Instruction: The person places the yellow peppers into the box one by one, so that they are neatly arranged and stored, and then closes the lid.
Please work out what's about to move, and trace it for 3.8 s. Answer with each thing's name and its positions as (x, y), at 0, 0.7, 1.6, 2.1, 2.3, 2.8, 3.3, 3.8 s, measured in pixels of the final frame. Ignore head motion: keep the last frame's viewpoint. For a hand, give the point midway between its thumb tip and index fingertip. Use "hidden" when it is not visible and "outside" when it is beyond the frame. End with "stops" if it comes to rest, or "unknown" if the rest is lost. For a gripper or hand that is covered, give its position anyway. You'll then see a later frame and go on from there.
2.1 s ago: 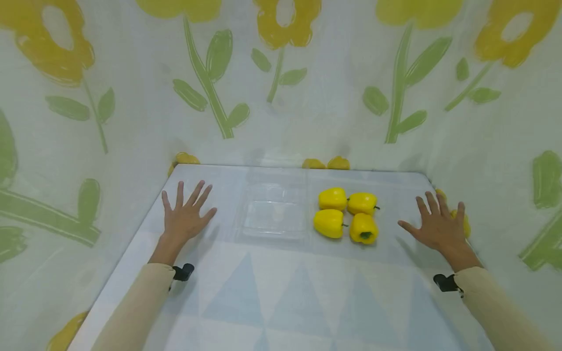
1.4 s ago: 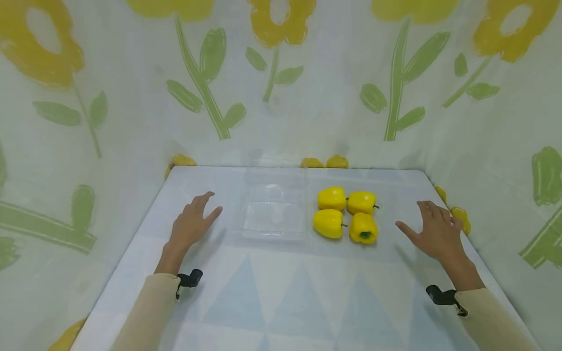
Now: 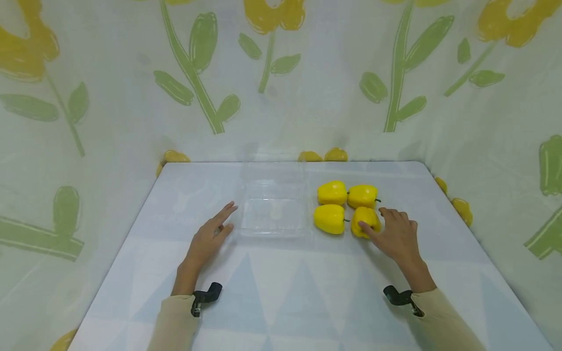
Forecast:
yellow bell pepper: (364, 222) (368, 226) (376, 215) (363, 202) (358, 201) (342, 192) (331, 189) (322, 189)
right hand: (370, 218) (370, 222) (376, 215) (365, 204) (358, 201) (344, 194) (332, 192) (324, 191)

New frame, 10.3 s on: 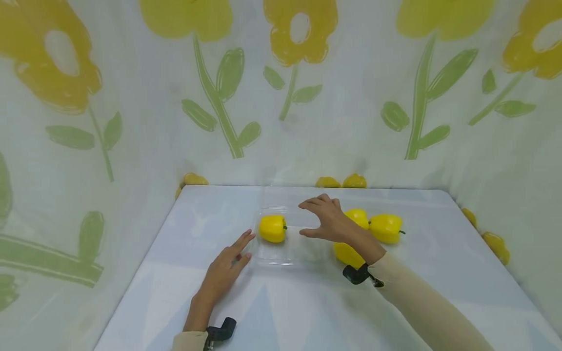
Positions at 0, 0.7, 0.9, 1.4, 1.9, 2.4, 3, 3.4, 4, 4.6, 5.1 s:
yellow bell pepper: (347, 253) (347, 253) (347, 253) (347, 253) (352, 243) (352, 244) (356, 240) (352, 233) (349, 224) (345, 217) (333, 213)
right hand: (298, 221) (329, 228) (338, 233) (352, 243) (353, 246) (353, 247) (360, 244) (358, 237) (352, 230) (345, 226) (335, 223)

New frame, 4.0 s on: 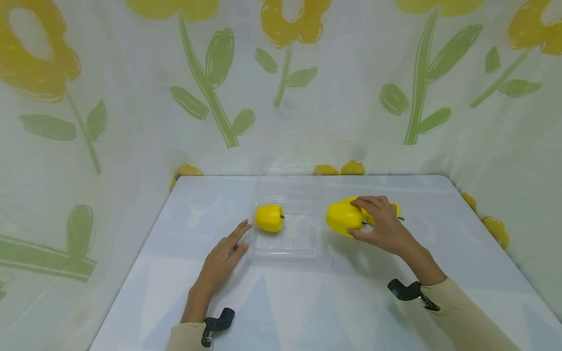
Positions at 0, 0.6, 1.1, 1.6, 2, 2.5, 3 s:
yellow bell pepper: (344, 218) (338, 215) (328, 212) (324, 212) (319, 210) (312, 210) (306, 211)
right hand: (350, 220) (343, 216) (333, 213) (328, 213) (323, 211) (316, 209) (309, 211)

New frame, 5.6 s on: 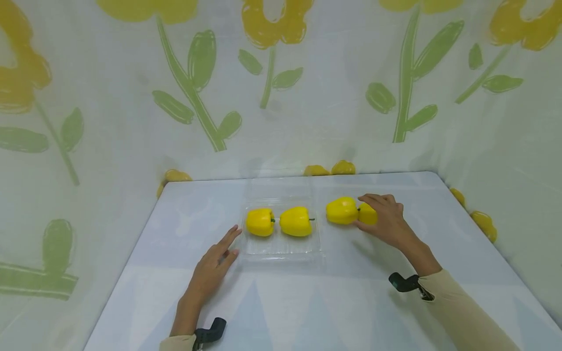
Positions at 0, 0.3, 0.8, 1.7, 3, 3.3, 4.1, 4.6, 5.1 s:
yellow bell pepper: (370, 214) (370, 214) (375, 213) (379, 214) (382, 217) (374, 217) (342, 216) (323, 218) (308, 220)
right hand: (355, 212) (367, 212) (375, 212) (383, 214) (388, 216) (380, 217) (349, 216) (331, 218) (317, 219)

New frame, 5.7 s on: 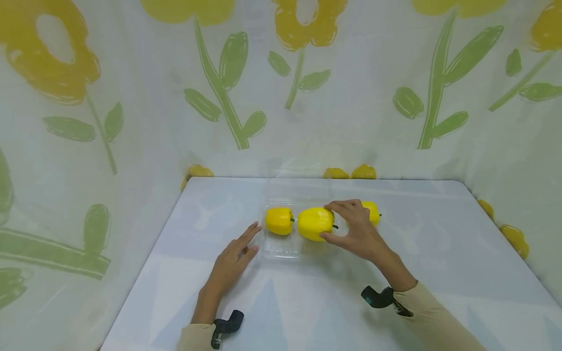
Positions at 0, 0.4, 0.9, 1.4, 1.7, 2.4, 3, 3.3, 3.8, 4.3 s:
yellow bell pepper: (316, 224) (305, 226) (290, 230) (283, 233) (280, 236) (281, 239) (281, 239) stops
right hand: (320, 223) (309, 226) (295, 230) (287, 232) (284, 234) (284, 237) (285, 238) (286, 237) (305, 223) (327, 214)

